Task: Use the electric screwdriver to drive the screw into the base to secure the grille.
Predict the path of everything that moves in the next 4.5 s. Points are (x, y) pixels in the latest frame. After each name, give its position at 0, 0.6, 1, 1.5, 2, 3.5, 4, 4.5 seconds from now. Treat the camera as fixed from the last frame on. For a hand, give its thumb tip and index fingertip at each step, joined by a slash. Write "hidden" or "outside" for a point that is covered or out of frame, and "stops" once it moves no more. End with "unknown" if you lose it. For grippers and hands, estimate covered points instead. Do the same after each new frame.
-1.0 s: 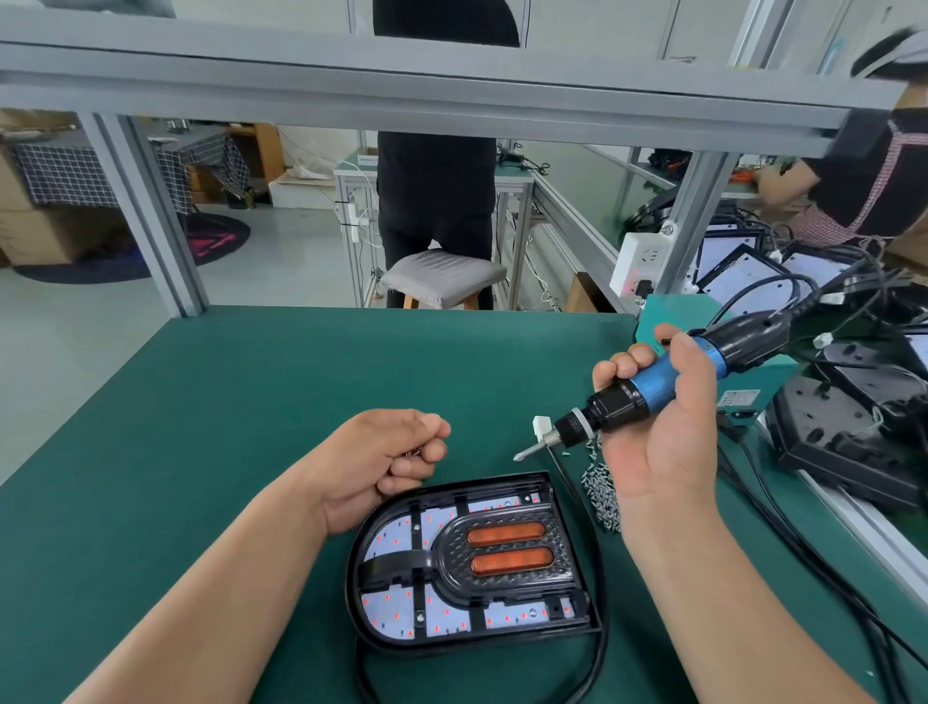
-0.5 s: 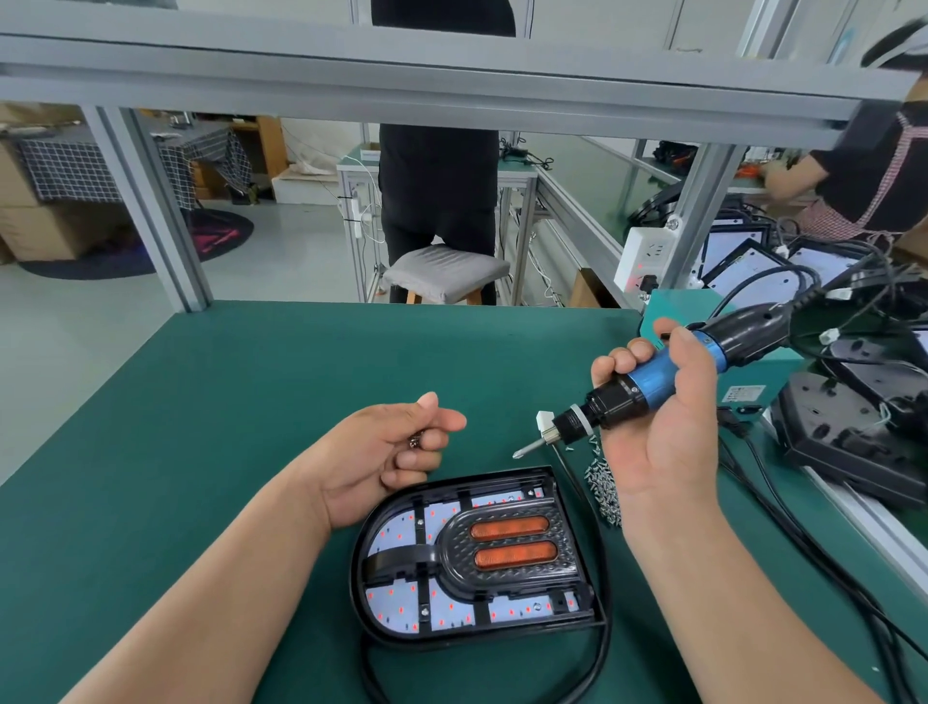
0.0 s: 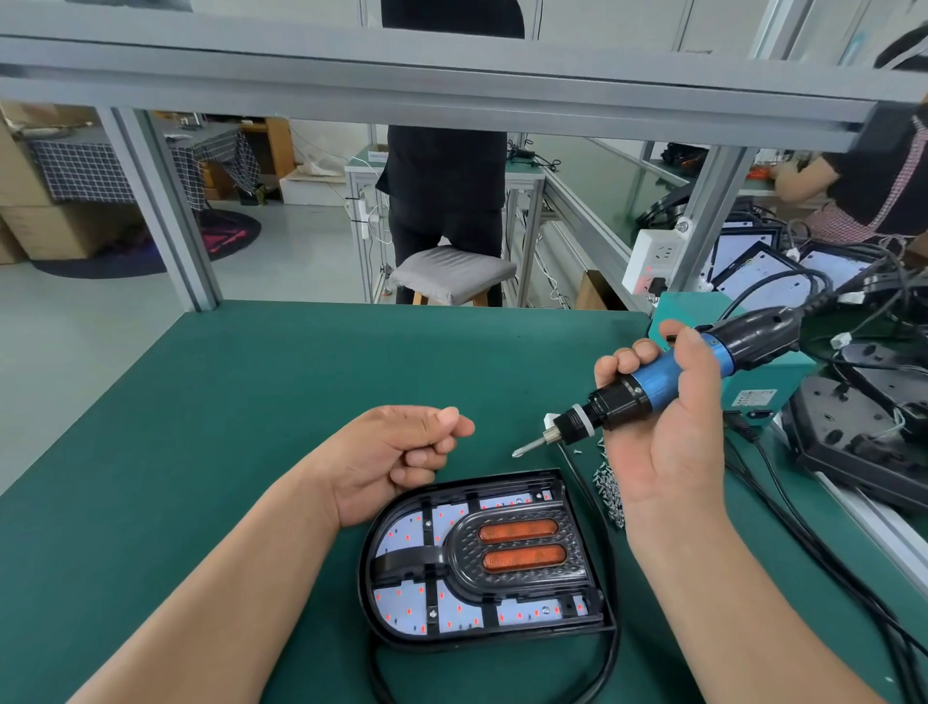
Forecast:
blue and black electric screwdriver: (658, 382) (643, 377) (621, 380) (620, 379) (617, 379) (721, 377) (669, 389) (654, 386)
black lamp assembly with grille, orange reflectors and cable: (486, 559) (486, 559) (486, 559) (486, 559) (486, 559) (472, 539) (465, 525) (465, 527)
small silver screw: hidden (470, 440) (474, 443) (473, 445) (475, 446) (563, 534) (552, 553) (547, 567)
left hand: (455, 423)/(472, 436) (463, 444)/(472, 442) (464, 455)/(479, 446) (464, 456)/(479, 448) (466, 453)/(477, 445) (447, 483)/(448, 480) (442, 472)/(441, 472) (444, 472)/(441, 473)
right hand: (669, 330)/(658, 333) (674, 327)/(650, 332) (660, 332)/(635, 336) (658, 336)/(633, 340) (648, 336)/(629, 342) (715, 337)/(692, 313) (650, 365)/(622, 331) (619, 389)/(595, 350)

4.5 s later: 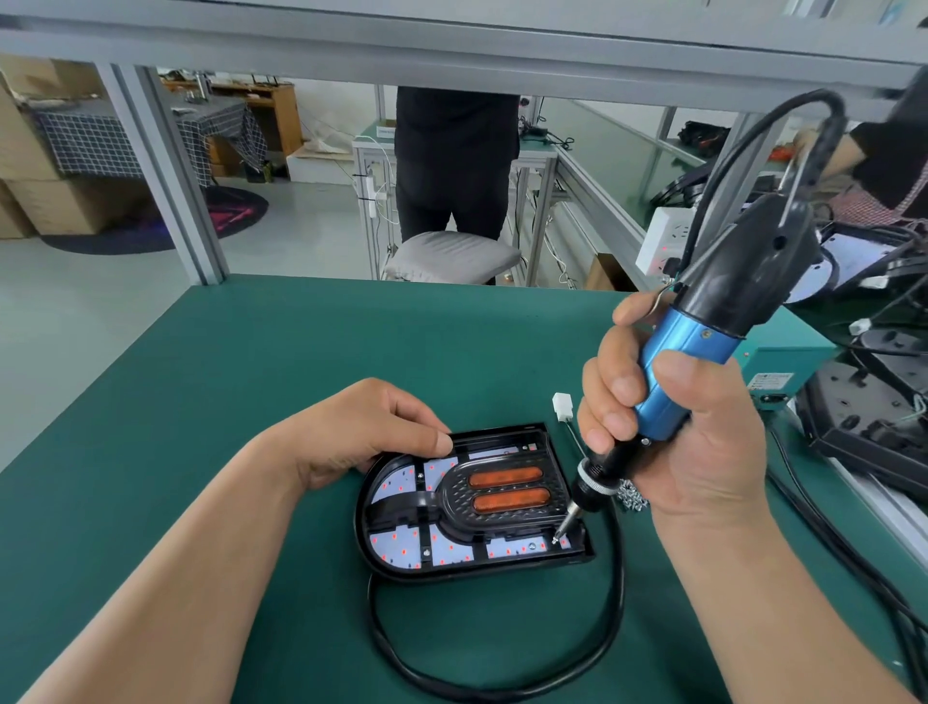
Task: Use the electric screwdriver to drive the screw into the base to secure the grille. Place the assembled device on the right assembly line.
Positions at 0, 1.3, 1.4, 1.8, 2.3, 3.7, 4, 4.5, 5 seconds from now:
blue and black electric screwdriver: (676, 356) (837, 336) (837, 332) (720, 388) (719, 410) (847, 439) stops
black lamp assembly with grille, orange reflectors and cable: (471, 502) (471, 501) (468, 500) (463, 496) (464, 492) (484, 534) (488, 542) (544, 446) (815, 381)
left hand: (451, 447)/(448, 448) (454, 448)/(448, 446) (455, 448)/(449, 447) (448, 444)/(441, 445) (446, 439)/(441, 441) (474, 469)/(460, 465) (451, 416)/(451, 441) (429, 361)/(417, 408) (433, 365)/(426, 413)
right hand: (634, 363)/(611, 322) (812, 291)/(796, 282) (787, 321)/(795, 301) (688, 411)/(714, 412) (689, 433)/(717, 387) (491, 463)/(464, 433) (495, 470)/(496, 478) (587, 380)/(576, 383) outside/(927, 298)

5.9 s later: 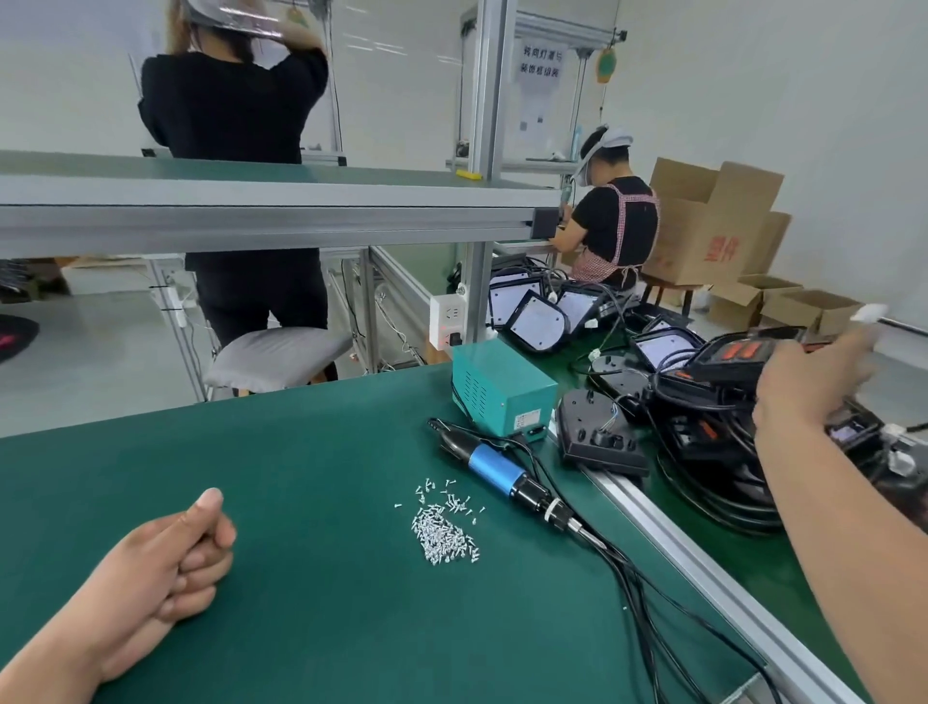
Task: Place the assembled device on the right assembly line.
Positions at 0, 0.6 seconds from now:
black lamp assembly with grille, orange reflectors and cable: (754, 359) (675, 388)
right hand: (794, 354)/(853, 325) (762, 359)/(778, 342)

